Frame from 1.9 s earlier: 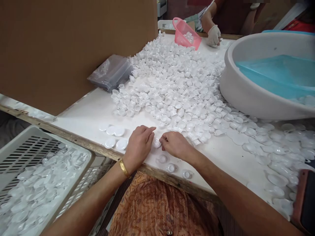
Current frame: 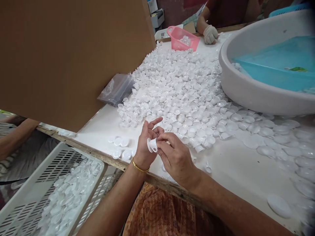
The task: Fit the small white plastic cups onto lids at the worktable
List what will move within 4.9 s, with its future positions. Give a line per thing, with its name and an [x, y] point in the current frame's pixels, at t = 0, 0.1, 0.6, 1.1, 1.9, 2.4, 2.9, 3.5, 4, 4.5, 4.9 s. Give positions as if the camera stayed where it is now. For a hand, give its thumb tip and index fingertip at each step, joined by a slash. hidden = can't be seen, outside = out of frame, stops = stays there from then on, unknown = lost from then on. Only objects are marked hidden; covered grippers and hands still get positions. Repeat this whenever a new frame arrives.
white round plastic lid: [150, 146] [149, 146] [153, 151] [157, 143] hidden hidden hidden [137, 145] stops
small white plastic cup: [154, 145] [153, 146] [155, 151] [160, 141] hidden hidden hidden hidden hidden hidden hidden
white round plastic lid: hidden hidden hidden hidden hidden [292, 200] [281, 197] [177, 169] [157, 158] [155, 157] [154, 157]
small white plastic cup: [166, 167] [166, 167] [166, 167] [166, 167] [166, 167] [166, 167] [165, 165] [165, 163] [162, 162] [159, 161] [157, 161]
left hand: [147, 120]/[162, 119] [148, 121]/[163, 120] [156, 122]/[163, 120] [152, 130]/[161, 128] [154, 125]/[155, 114] [166, 125]/[163, 111] [159, 135]/[159, 127] [164, 167]/[168, 162] [155, 162]/[158, 157] [154, 157]/[156, 156] [153, 156]/[153, 159]
right hand: [160, 147]/[154, 146] [161, 147]/[153, 147] [163, 152]/[156, 158] [159, 145]/[158, 148] [161, 154]/[159, 152] [164, 143]/[166, 147] [291, 207]/[282, 193] [181, 164]/[179, 163] [160, 155]/[159, 154] [157, 155]/[156, 154] [157, 157]/[156, 156]

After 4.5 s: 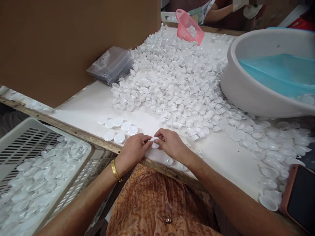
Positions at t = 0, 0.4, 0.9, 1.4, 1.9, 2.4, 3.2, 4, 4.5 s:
white round plastic lid: [155, 142] [153, 141] [154, 141] [154, 140] [154, 140] [155, 139] [158, 130] [161, 131] [162, 136]
small white plastic cup: [155, 146] [153, 146] [154, 146] [155, 145] [156, 144] [157, 142] [161, 130] [165, 132] [165, 135]
left hand: [152, 141]/[153, 142] [151, 141]/[150, 144] [152, 143]/[146, 149] [164, 122]/[170, 109] [166, 125]/[174, 112] [158, 112]/[159, 109] [161, 105]/[165, 105] [160, 106]/[167, 107] [166, 106]/[174, 107]
right hand: [154, 141]/[154, 139] [155, 142]/[154, 141] [158, 141]/[155, 138] [168, 139]/[163, 139] [171, 136]/[165, 126] [169, 136]/[168, 123] [166, 135]/[164, 120] [171, 132]/[168, 134] [171, 137]/[165, 137]

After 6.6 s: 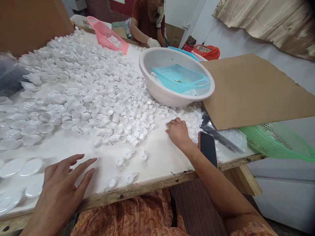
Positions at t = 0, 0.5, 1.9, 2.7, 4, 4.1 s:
white round plastic lid: hidden [129, 154] [105, 166] hidden hidden hidden
small white plastic cup: [113, 183] [119, 165] hidden hidden hidden hidden
left hand: [89, 169]/[94, 161] [119, 167]/[121, 159] [101, 164]/[99, 166] [99, 141]/[104, 130] [106, 149]/[109, 135] [90, 148]/[93, 133]
right hand: [167, 130]/[167, 129] [133, 152]/[129, 152] [103, 174]/[92, 158] [106, 177]/[97, 173] [162, 121]/[157, 118] [161, 126]/[160, 126]

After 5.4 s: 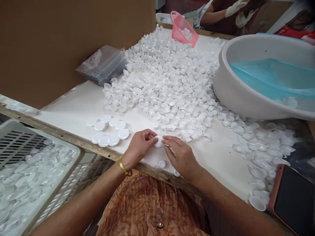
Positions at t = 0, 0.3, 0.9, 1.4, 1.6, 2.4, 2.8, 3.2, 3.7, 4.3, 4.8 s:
white round plastic lid: hidden hidden hidden hidden hidden hidden hidden hidden [165, 144] [156, 142] [156, 143]
small white plastic cup: [162, 164] [162, 164] [162, 164] [162, 164] [162, 164] [162, 164] [162, 164] [162, 164] [162, 164] [159, 154] [156, 147]
left hand: [159, 138]/[157, 139] [159, 139]/[157, 141] [159, 139]/[151, 148] [169, 120]/[168, 111] [174, 124]/[178, 112] [167, 124]/[169, 111] [146, 116]/[145, 107] [160, 141]/[158, 141] [150, 133]/[152, 133] [158, 141]/[154, 141] [158, 141]/[153, 142]
right hand: [167, 146]/[161, 142] [166, 153]/[158, 145] [167, 156]/[159, 146] [166, 156]/[160, 148] [180, 151]/[172, 147] [222, 136]/[219, 128] [225, 140]/[222, 138] [220, 140]/[217, 136] [170, 140]/[168, 140] [157, 139]/[157, 139] [157, 140]/[156, 140]

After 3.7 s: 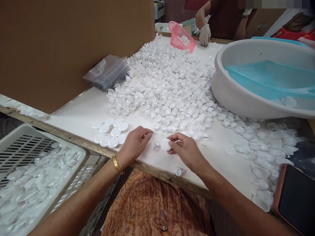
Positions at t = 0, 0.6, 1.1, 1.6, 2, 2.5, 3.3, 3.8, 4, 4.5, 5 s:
white round plastic lid: [166, 144] [157, 143] [157, 143] hidden hidden hidden hidden hidden hidden hidden hidden
white round plastic lid: hidden hidden hidden hidden hidden [249, 144] [232, 150] [235, 148] [202, 140] [160, 141] [156, 140]
left hand: [151, 134]/[153, 134] [159, 141]/[155, 142] [159, 142]/[155, 143] [168, 122]/[170, 111] [172, 126]/[175, 114] [165, 124]/[165, 111] [155, 127]/[158, 122] [149, 127]/[152, 121] [156, 134]/[157, 130] [139, 138]/[141, 133] [157, 138]/[159, 136]
right hand: [170, 141]/[168, 140] [158, 140]/[158, 140] [158, 141]/[157, 141] [166, 143]/[162, 143] [168, 145]/[166, 145] [203, 129]/[198, 128] [233, 153]/[231, 146] [237, 150]/[232, 143] [206, 140]/[202, 135] [164, 140]/[161, 137] [159, 140]/[158, 138]

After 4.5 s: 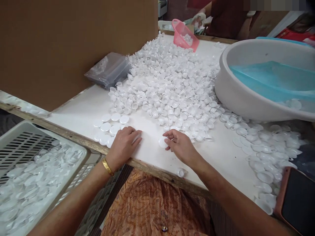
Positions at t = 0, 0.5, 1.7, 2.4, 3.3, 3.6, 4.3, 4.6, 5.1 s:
white round plastic lid: hidden hidden hidden hidden [168, 135] [164, 135] [158, 139] [158, 140] [159, 142]
left hand: [141, 137]/[143, 133] [159, 138]/[161, 136] [178, 123]/[183, 112] [152, 118]/[151, 106] [151, 127]/[148, 125] [149, 127]/[145, 123] [159, 138]/[159, 138] [159, 138]/[159, 139] [160, 141]/[159, 141]
right hand: [167, 140]/[164, 137] [162, 140]/[160, 138] [173, 144]/[170, 141] [235, 139]/[234, 136] [173, 135]/[170, 130] [169, 135]/[166, 129] [162, 140]/[158, 135] stops

